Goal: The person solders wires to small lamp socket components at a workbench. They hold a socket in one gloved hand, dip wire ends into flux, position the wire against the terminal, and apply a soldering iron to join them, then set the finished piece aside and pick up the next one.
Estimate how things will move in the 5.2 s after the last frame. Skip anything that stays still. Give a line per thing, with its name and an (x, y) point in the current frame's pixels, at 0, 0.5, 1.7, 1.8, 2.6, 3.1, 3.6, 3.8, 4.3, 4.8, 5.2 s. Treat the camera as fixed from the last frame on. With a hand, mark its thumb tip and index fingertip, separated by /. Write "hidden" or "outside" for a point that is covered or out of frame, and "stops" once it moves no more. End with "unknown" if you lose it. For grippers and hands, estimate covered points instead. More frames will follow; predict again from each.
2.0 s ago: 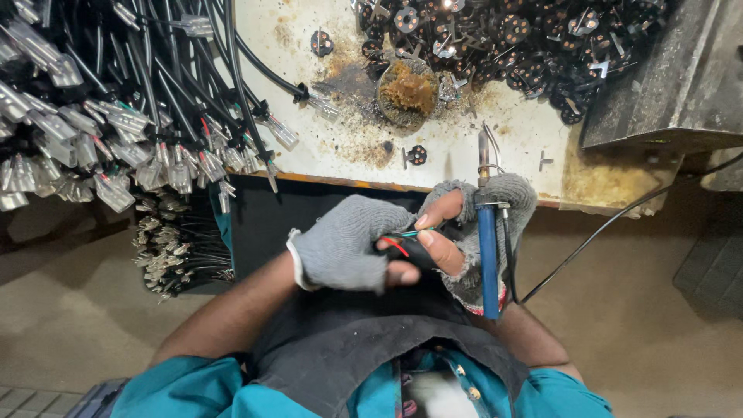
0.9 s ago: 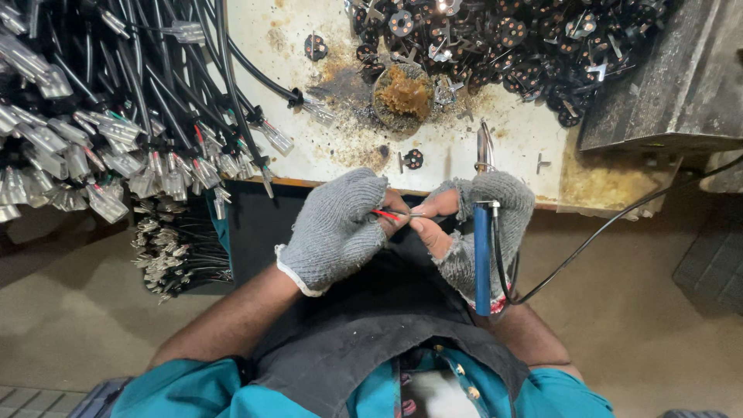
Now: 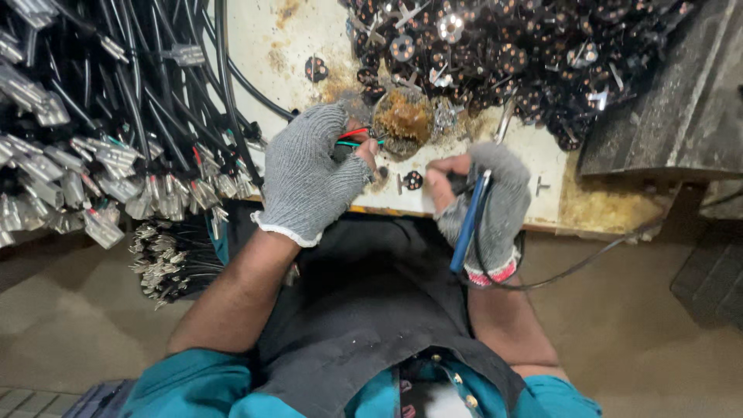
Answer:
blue-handled soldering iron: (481, 192) (464, 198) (455, 239) (458, 246) (442, 253) (454, 250) (442, 253) (443, 254) (495, 220) (472, 199) (483, 207)
black cable with red and green wires: (347, 137) (345, 127) (389, 193) (390, 190) (391, 190) (392, 189) (393, 189) (394, 188) (396, 187) (395, 189) (391, 195)
left hand: (373, 148)/(354, 138) (373, 134)/(352, 125) (392, 196)/(387, 188) (394, 195)/(384, 187) (397, 198)/(383, 186) (398, 197)/(384, 185) (398, 196)/(387, 185) (397, 195)/(387, 183) (398, 195)/(391, 180) (398, 202)/(388, 180) (398, 214)/(391, 185)
right hand: (432, 170)/(463, 155) (427, 182)/(428, 166) (430, 242)/(444, 212) (431, 239)/(441, 219) (422, 246)/(421, 232) (433, 245)/(433, 227) (422, 245)/(418, 233) (422, 244)/(419, 230) (449, 222)/(489, 178) (419, 199)/(443, 171) (411, 201)/(422, 196)

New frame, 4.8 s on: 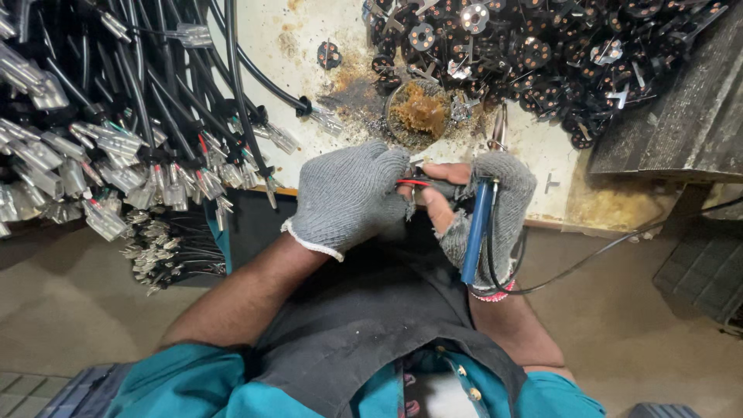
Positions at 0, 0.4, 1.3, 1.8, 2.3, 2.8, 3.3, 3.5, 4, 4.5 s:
blue-handled soldering iron: (485, 195) (494, 203) (492, 238) (490, 234) (499, 226) (508, 188) (500, 190) (500, 190) (498, 204) (489, 213)
black cable with red and green wires: (405, 182) (401, 189) (387, 225) (389, 225) (403, 222) (362, 113) (362, 116) (361, 114) (357, 213) (397, 227)
round black socket disc: (418, 172) (419, 173) (403, 175) (411, 183) (410, 167) (366, 62) (369, 62) (365, 61) (399, 180) (432, 202)
left hand: (407, 195)/(397, 173) (408, 208)/(402, 178) (410, 240)/(401, 228) (410, 240)/(403, 228) (417, 231)/(408, 221) (383, 122)/(368, 116) (386, 122)/(369, 117) (382, 120)/(368, 115) (379, 238)/(361, 226) (408, 262)/(400, 248)
right hand: (430, 193)/(458, 166) (421, 195)/(432, 190) (423, 231)/(435, 229) (424, 230)/(433, 227) (431, 225)/(442, 221) (454, 172)/(499, 163) (451, 172)/(499, 162) (451, 172)/(500, 161) (441, 189)/(460, 171) (428, 206)/(439, 189)

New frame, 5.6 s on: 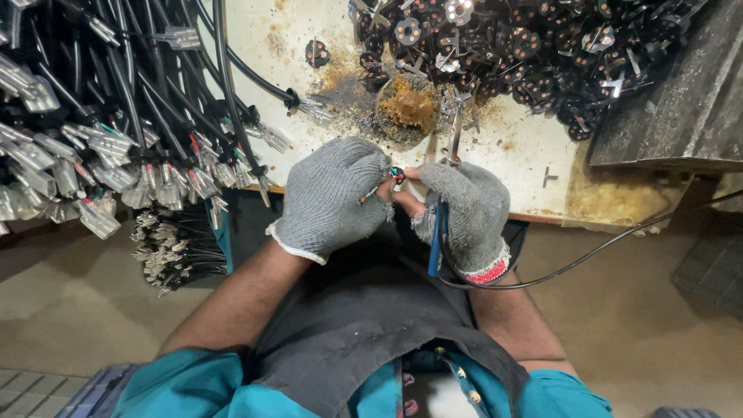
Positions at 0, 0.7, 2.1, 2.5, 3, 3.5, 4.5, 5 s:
blue-handled soldering iron: (443, 197) (457, 230) (447, 245) (443, 246) (440, 246) (473, 229) (561, 126) (529, 228)
round black socket disc: hidden hidden hidden hidden hidden hidden (523, 98) (456, 180)
right hand: (394, 194)/(410, 170) (416, 226)/(425, 199) (425, 234)/(423, 221) (424, 235)/(420, 221) (418, 239)/(415, 224) (445, 222)/(457, 201) (539, 90)/(558, 78) (468, 187)/(487, 188)

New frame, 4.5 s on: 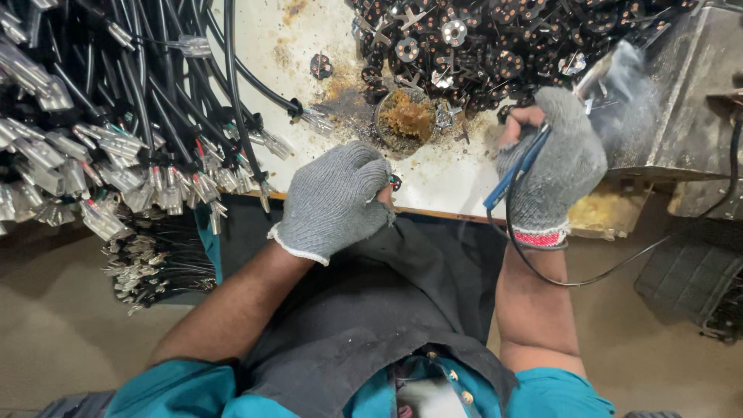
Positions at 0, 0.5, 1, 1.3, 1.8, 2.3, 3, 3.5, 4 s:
blue-handled soldering iron: (540, 139) (515, 231) (495, 191) (469, 180) (458, 175) (433, 206) (451, 202) (494, 201) (459, 206)
black cable with red and green wires: (390, 180) (391, 182) (392, 182) hidden hidden hidden (388, 184) (372, 209) hidden
round black socket disc: (395, 182) (395, 183) (395, 182) (393, 186) (392, 181) (393, 179) (400, 190) (436, 182) hidden
round black socket disc: (506, 114) (448, 187) (446, 170) (434, 157) (426, 160) (422, 163) stops
left hand: (386, 189)/(383, 176) (386, 189)/(379, 179) (386, 190)/(381, 181) (382, 200)/(382, 186) (381, 195)/(379, 181) (382, 192)/(377, 181) (383, 200)/(371, 188) (339, 231)/(342, 202) (481, 87)/(495, 50)
right hand: (519, 108)/(537, 98) (459, 194)/(477, 195) (443, 176)/(486, 158) (437, 165)/(446, 157) (429, 160)/(443, 148) (412, 193)/(419, 188) (389, 205)/(409, 168) (423, 196)/(460, 169) (445, 174)/(450, 159)

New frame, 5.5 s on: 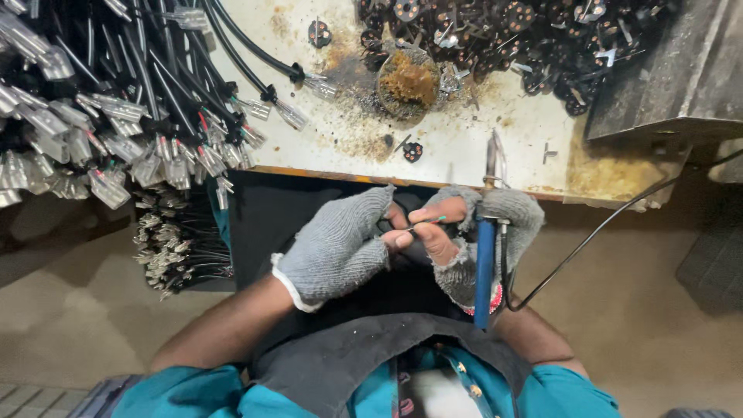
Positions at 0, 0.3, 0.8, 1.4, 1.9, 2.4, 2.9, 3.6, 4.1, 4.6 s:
blue-handled soldering iron: (488, 229) (492, 234) (502, 234) (494, 212) (495, 214) (487, 212) (511, 155) (467, 170) (467, 178) (467, 205)
black cable with red and green wires: (401, 230) (399, 230) (415, 215) (410, 219) (394, 217) (390, 210) (351, 104) (357, 102) (385, 172) (395, 168)
left hand: (404, 247)/(396, 228) (409, 241)/(399, 226) (399, 224)/(401, 214) (387, 242)/(408, 231) (406, 229)/(397, 213) (403, 224)/(395, 211) (376, 115)/(358, 110) (382, 104)/(364, 101) (387, 178)/(387, 167) (392, 176)/(396, 162)
right hand: (416, 226)/(419, 218) (433, 227)/(423, 221) (427, 225)/(437, 218) (422, 221)/(436, 212) (423, 226)/(438, 216) (421, 217)/(426, 212) (451, 140)/(501, 125) (415, 161)/(433, 139) (413, 181)/(430, 151) (434, 208)/(448, 178)

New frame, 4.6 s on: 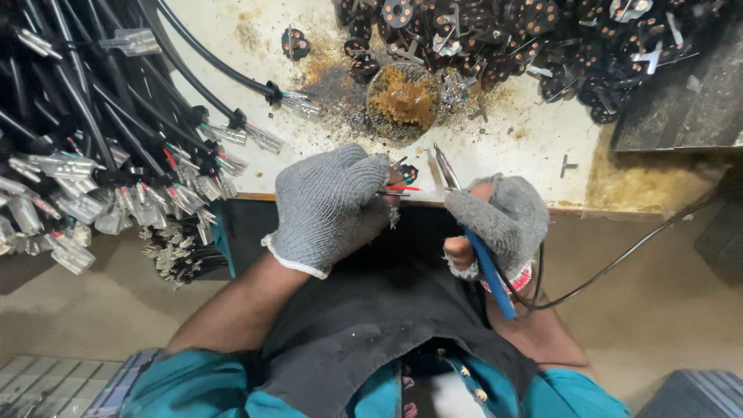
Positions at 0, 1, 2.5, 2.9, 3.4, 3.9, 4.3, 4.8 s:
blue-handled soldering iron: (472, 232) (457, 250) (458, 247) (505, 208) (492, 188) (500, 191) (491, 190) (500, 203)
round black socket disc: (407, 173) (407, 173) (407, 173) (407, 173) (407, 173) (411, 177) (405, 159) (411, 153)
black cable with red and green wires: (392, 189) (400, 183) (403, 180) (400, 179) (405, 181) (392, 195) (385, 193) (388, 198)
left hand: (390, 197)/(393, 184) (397, 188)/(383, 184) (399, 194)/(387, 181) (398, 188)/(387, 179) (399, 192)/(387, 178) (400, 201)/(395, 187) (403, 202)/(393, 191) (406, 212)/(399, 202)
right hand: (436, 234)/(452, 201) (432, 237)/(435, 236) (434, 236)/(435, 222) (466, 209)/(489, 157) (428, 190)/(437, 167) (434, 182)/(439, 176) (419, 198)/(433, 181) (427, 201)/(466, 182)

